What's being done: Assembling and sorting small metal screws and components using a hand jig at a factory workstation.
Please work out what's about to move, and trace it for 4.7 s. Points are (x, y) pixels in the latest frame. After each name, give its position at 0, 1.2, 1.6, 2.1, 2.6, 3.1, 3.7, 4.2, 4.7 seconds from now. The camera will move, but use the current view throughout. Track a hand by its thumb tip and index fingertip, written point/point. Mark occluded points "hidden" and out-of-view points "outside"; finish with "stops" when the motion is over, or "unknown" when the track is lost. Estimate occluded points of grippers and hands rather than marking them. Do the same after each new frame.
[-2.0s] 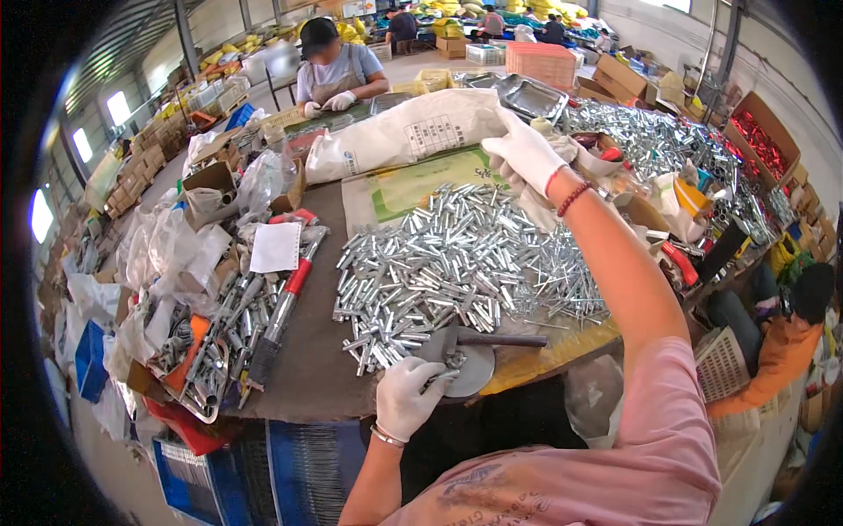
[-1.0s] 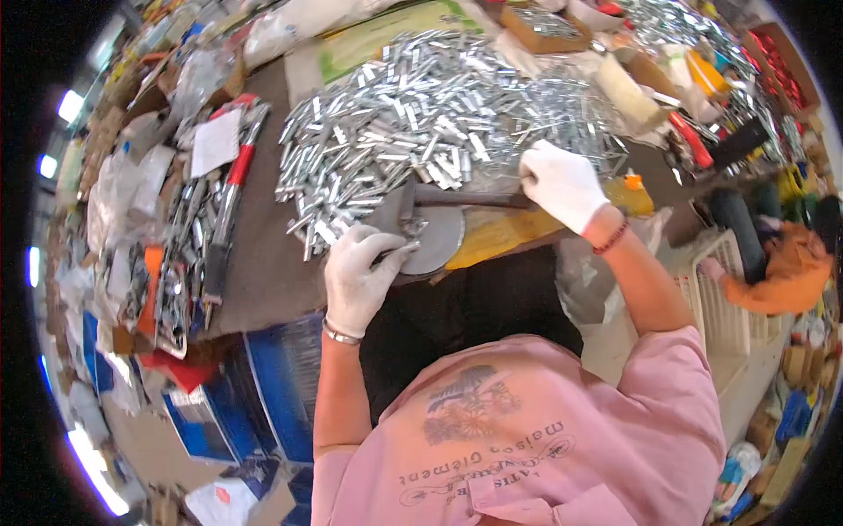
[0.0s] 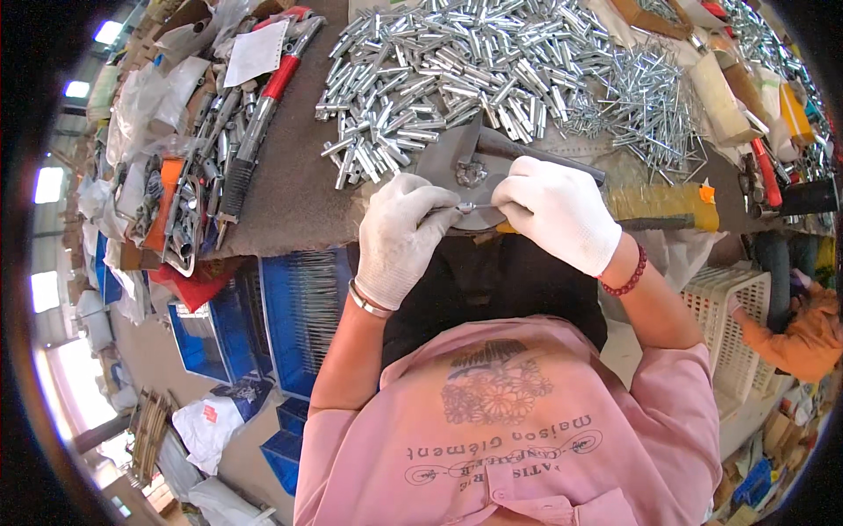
thin metal rod: (483, 206) (489, 205) (490, 205) (491, 206) (465, 197) hidden hidden hidden hidden
left hand: (452, 218)/(450, 206) (453, 217)/(453, 212) (454, 218)/(452, 212) (458, 219)/(454, 210) (456, 279)/(498, 269) (474, 286)/(516, 287) (535, 269)/(560, 278) (525, 263)/(551, 275) (475, 271)/(482, 269)
right hand: (510, 204)/(507, 205) (507, 190)/(502, 188) (483, 205)/(482, 203) (514, 204)/(493, 185) (475, 199)/(479, 200) (466, 209)/(473, 212) (464, 216)/(468, 216) (465, 213)/(469, 213) (471, 217)/(476, 215)

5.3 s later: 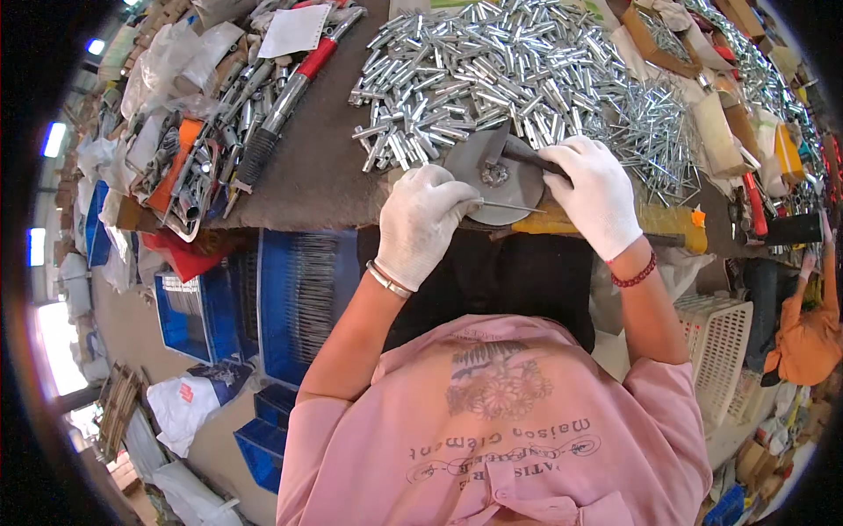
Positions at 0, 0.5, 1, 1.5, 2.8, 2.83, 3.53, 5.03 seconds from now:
dark hammer: (523, 154) (527, 160) (508, 209) (517, 152) stops
silver metal sleeve: (470, 203) (470, 195) (469, 195) (471, 202) (307, 335) (307, 336) hidden hidden
thin metal rod: (512, 206) (514, 203) (510, 204) (505, 205) (325, 339) (326, 341) hidden hidden
left hand: (467, 209)/(468, 200) (464, 203)/(464, 194) (464, 208)/(465, 196) (468, 209)/(466, 199) (309, 332)/(303, 332) (308, 335)/(302, 336) (263, 279)/(256, 277) (484, 210)/(487, 198)
right hand: (549, 178)/(543, 161) (558, 192)/(558, 170) (549, 228)/(517, 198) (528, 216)/(533, 200) (532, 196)/(522, 166) (531, 194)/(522, 165) (519, 213)/(503, 191) (638, 194)/(646, 198)

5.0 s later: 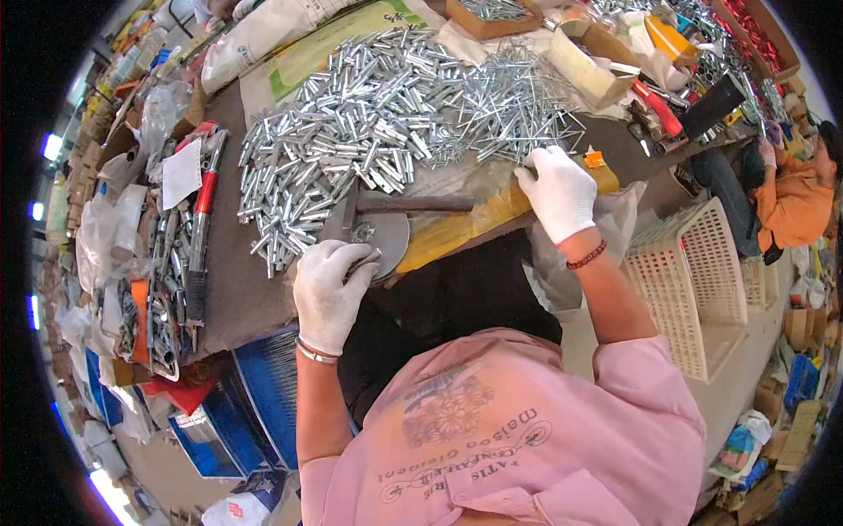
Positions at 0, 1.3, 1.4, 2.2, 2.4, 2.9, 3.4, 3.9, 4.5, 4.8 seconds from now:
left hand: (371, 266)/(368, 256) (367, 270)/(362, 263) (365, 269)/(360, 262) (362, 270)/(358, 262) (361, 276)/(359, 268) (354, 272)/(350, 266) (368, 277)/(364, 272) (360, 264)/(357, 259) (366, 271)/(363, 266) (368, 275)/(365, 271)
right hand: (521, 171)/(533, 171) (430, 240)/(421, 240) (427, 241)/(421, 241) (413, 235)/(409, 236) (405, 244)/(405, 243) (443, 158)/(449, 160) (410, 209)/(403, 213) (377, 236)/(348, 209) (379, 247)/(344, 229) (384, 246)/(348, 227)

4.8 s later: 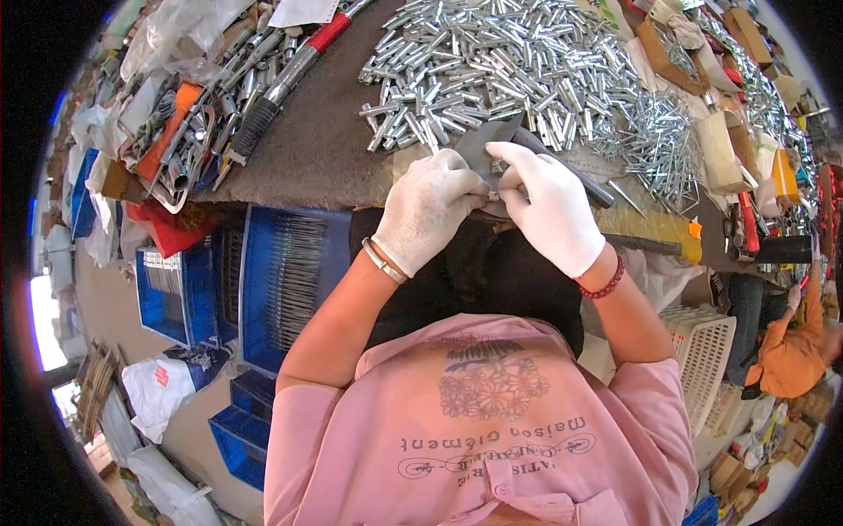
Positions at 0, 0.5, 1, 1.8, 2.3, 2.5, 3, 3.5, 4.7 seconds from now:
dark hammer: (529, 142) (529, 142) (528, 141) (547, 167) (529, 159) (539, 160) stops
silver metal sleeve: (483, 196) (480, 192) (478, 187) (480, 190) (477, 194) (479, 195) (481, 195) (346, 232) hidden
thin metal rod: hidden hidden (519, 198) (526, 200) (516, 200) (511, 210) (496, 235) (379, 270) hidden
left hand: (474, 204)/(476, 199) (475, 199)/(482, 195) (473, 195)/(477, 188) (475, 198)/(474, 189) (470, 201)/(474, 191) (471, 204)/(474, 191) (466, 215)/(457, 172) (356, 248)/(334, 229) (269, 216)/(261, 207)
right hand: (511, 187)/(492, 148) (502, 190)/(480, 161) (554, 173)/(551, 145) (570, 224)/(564, 176) (550, 196)/(554, 171) (530, 224)/(542, 223) (503, 263)/(495, 254) (564, 193)/(559, 152) (559, 196)/(547, 175)

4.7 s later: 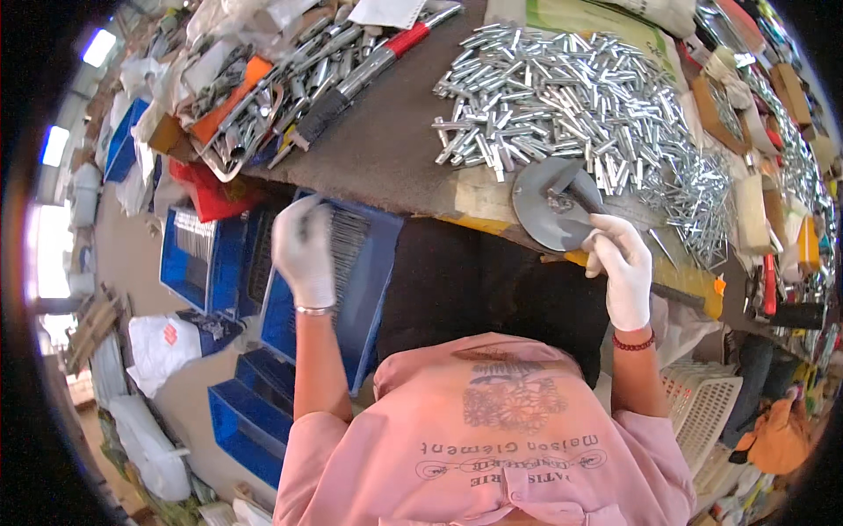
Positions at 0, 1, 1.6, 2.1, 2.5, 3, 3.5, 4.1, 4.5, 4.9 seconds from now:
silver metal sleeve: hidden (486, 162) (488, 173) (496, 169) stops
thin metal rod: (661, 246) (661, 246) (660, 233) (648, 210) (655, 219) (654, 216) (653, 231) (655, 229) stops
left hand: (319, 211)/(312, 202) (485, 168)/(482, 156) (491, 179)/(487, 167) (496, 174)/(490, 165) (500, 178)/(496, 166) stops
right hand: (598, 240)/(590, 219) (586, 252)/(581, 236) (660, 240)/(665, 239) (650, 228)/(654, 214) (654, 230)/(659, 214) (652, 230)/(657, 214) (656, 241)/(657, 229) (657, 240)/(659, 228) (660, 234)/(658, 227) (661, 232)/(660, 220)

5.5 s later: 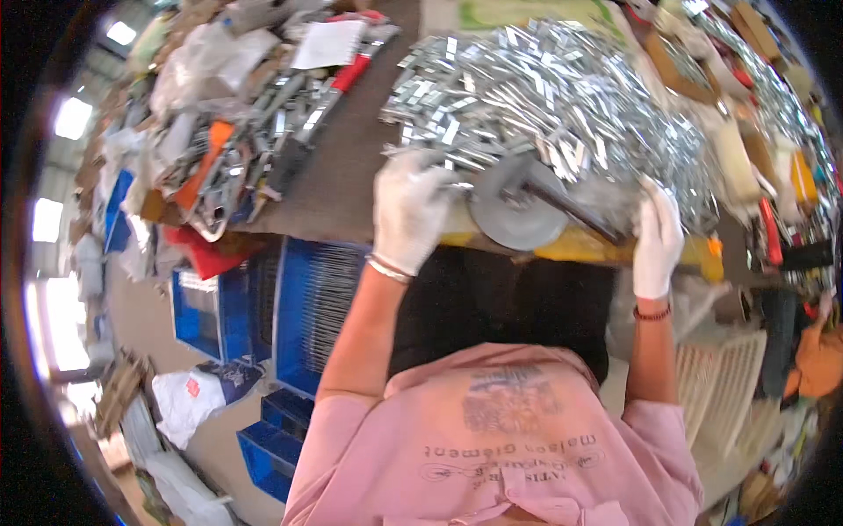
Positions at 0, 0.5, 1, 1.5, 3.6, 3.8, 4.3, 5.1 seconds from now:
silver metal sleeve: (457, 185) (506, 228) (506, 231) (508, 233) (507, 233) (508, 231) (505, 234) (486, 237)
thin metal rod: (596, 220) (541, 234) (531, 233) (528, 235) (543, 236) (548, 235) (543, 238) (500, 276)
left hand: (456, 194)/(455, 186) (502, 238)/(503, 227) (499, 240)/(501, 230) (499, 240)/(500, 231) (501, 241)/(501, 233) (501, 241)/(501, 230) (499, 241)/(501, 231) (492, 261)/(475, 223)
right hand: (647, 208)/(644, 188) (561, 237)/(561, 236) (553, 235)/(549, 238) (545, 235)/(540, 235) (580, 225)/(573, 194) (593, 251)/(583, 221) (578, 229)/(569, 202) (505, 304)/(501, 286)

